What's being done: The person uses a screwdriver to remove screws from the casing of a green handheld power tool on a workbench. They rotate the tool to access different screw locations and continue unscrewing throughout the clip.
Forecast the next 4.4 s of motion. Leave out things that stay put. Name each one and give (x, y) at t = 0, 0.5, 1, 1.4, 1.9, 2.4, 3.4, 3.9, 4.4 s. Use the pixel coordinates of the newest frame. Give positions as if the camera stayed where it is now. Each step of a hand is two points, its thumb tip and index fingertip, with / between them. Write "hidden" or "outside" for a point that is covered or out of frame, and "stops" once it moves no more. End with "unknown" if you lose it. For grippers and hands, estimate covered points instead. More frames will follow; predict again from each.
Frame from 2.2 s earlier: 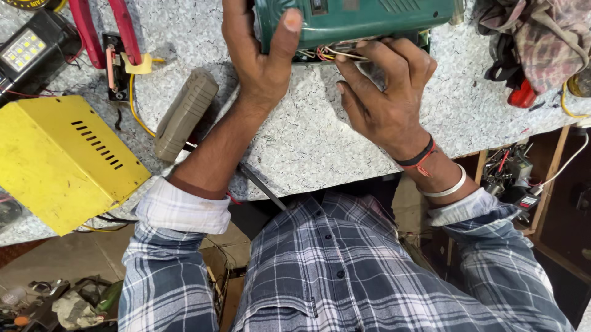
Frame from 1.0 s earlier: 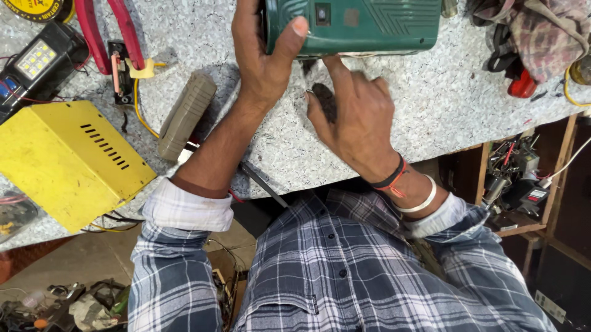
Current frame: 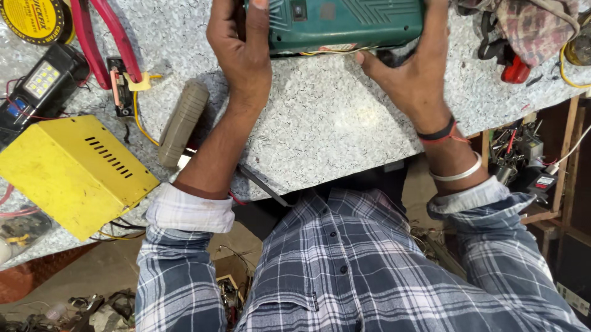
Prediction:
green plastic handheld tool: (337, 24) (334, 24) (331, 17) (329, 18) (344, 20) (354, 15) (338, 22) (347, 20) (346, 24)
left hand: (259, 0)/outside (257, 3)/outside outside (302, 25)/outside unknown
right hand: (359, 56)/outside (370, 46)/(423, 1) (414, 20)/(417, 11) (409, 11)/(418, 5) (412, 22)/(417, 2) (409, 26)/outside (422, 4)/outside (433, 2)/(439, 3) (427, 22)/(436, 2)

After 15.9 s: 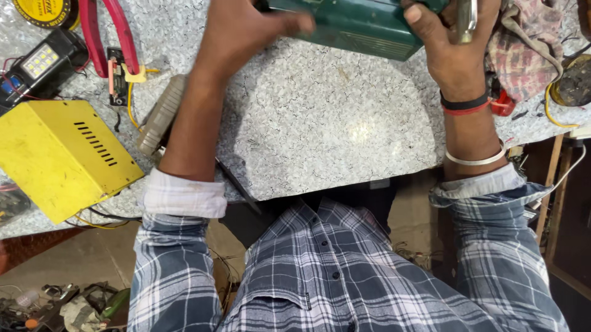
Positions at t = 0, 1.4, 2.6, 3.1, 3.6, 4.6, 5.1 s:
green plastic handheld tool: (351, 23) (366, 36) (382, 40) (383, 36) (377, 37) (377, 44) (350, 34)
screwdriver with translucent handle: (466, 18) (412, 56) (417, 62) (419, 59) (441, 59) (459, 67) (419, 63)
right hand: (411, 23)/outside (364, 67)/(380, 20) (369, 72)/(388, 24) (376, 71)/(394, 25) (389, 73)/(425, 12) (420, 73)/(426, 24) (374, 70)/(398, 23)

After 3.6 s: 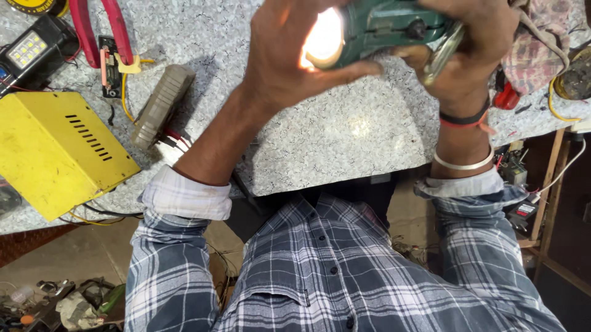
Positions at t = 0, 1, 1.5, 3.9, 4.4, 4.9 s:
green plastic handheld tool: (380, 28) (381, 35) (353, 24) (314, 14) (330, 16) (343, 20)
screwdriver with translucent handle: (445, 51) (465, 58) (423, 54) hidden hidden (471, 53)
left hand: (375, 75)/outside (382, 65)/(355, 14) (323, 16)/outside outside outside (327, 6)/outside
right hand: (392, 66)/(430, 2) (426, 65)/(432, 14) (376, 62)/(403, 13) unknown

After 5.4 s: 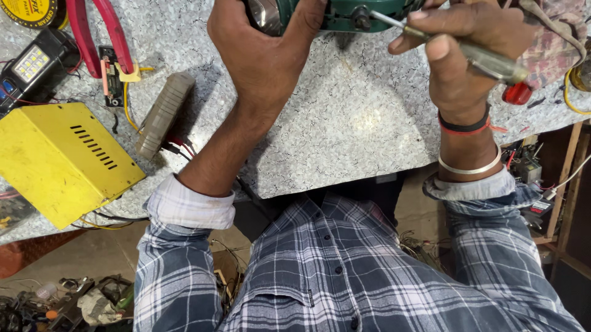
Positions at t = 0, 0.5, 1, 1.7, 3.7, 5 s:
green plastic handheld tool: (340, 14) (338, 10) (346, 7) (342, 11) (384, 11) outside
screwdriver with translucent handle: (466, 51) (439, 67) (450, 62) (463, 51) hidden hidden
left hand: (323, 6)/outside (319, 2)/outside (328, 9)/outside (324, 7)/outside outside outside
right hand: (443, 53)/(418, 22) (405, 58)/(401, 29) (416, 56)/(408, 25) (428, 49)/(414, 20) unknown

